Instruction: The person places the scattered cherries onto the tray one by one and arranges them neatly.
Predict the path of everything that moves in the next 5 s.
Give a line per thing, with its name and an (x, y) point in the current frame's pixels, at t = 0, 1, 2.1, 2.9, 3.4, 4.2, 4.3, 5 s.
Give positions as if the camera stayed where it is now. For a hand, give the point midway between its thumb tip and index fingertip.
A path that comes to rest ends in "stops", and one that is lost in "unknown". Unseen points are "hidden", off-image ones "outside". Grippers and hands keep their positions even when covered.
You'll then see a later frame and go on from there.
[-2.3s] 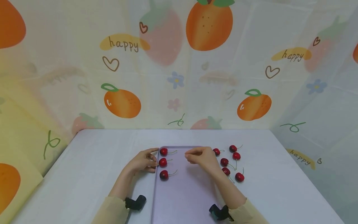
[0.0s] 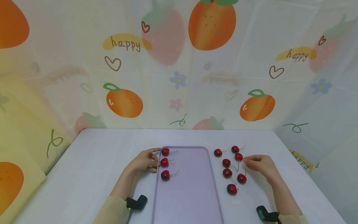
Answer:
red cherry with stem: (242, 179) (242, 179) (241, 180) (240, 174) (235, 170) (218, 169) (215, 169) (203, 165)
right hand: (240, 159) (241, 167) (240, 168) (241, 163) (238, 159) (224, 158) (221, 158) (208, 155)

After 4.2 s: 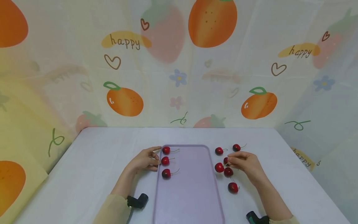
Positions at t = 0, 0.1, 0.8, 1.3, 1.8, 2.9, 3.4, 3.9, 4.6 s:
red cherry with stem: (219, 167) (216, 168) (204, 164) (191, 166) (183, 168) (167, 184) (167, 186) stops
right hand: (225, 157) (222, 157) (209, 154) (198, 155) (190, 157) (174, 173) (173, 177) (174, 177) (176, 179)

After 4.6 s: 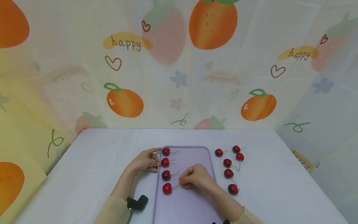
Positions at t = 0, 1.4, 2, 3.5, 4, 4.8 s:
right hand: (176, 180) (193, 166) (215, 154) (235, 184) (235, 187) (234, 188)

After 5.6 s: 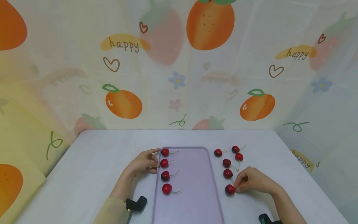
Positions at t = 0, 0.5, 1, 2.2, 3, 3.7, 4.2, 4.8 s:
red cherry with stem: (230, 190) (226, 187) (219, 185) (191, 193) (172, 197) (166, 204) (167, 205) (168, 208)
right hand: (231, 188) (227, 185) (221, 183) (193, 191) (176, 196) (170, 203) stops

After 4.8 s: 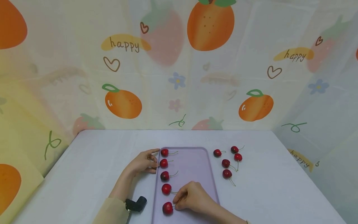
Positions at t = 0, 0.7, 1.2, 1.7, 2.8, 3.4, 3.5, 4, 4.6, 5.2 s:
right hand: (171, 204) (175, 200) (190, 182) (210, 165) (243, 150) (242, 145) stops

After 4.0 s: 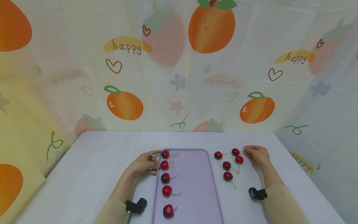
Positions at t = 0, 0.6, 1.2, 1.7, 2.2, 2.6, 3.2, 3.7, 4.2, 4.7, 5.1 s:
red cherry with stem: (235, 152) (235, 152) (237, 151) (236, 149) (231, 146) (224, 143) (213, 144) (202, 147) (194, 149) (192, 153) (191, 155)
right hand: (241, 147) (241, 147) (243, 147) (243, 145) (239, 142) (233, 139) (221, 139) (210, 142) (202, 145) (199, 149) (199, 150)

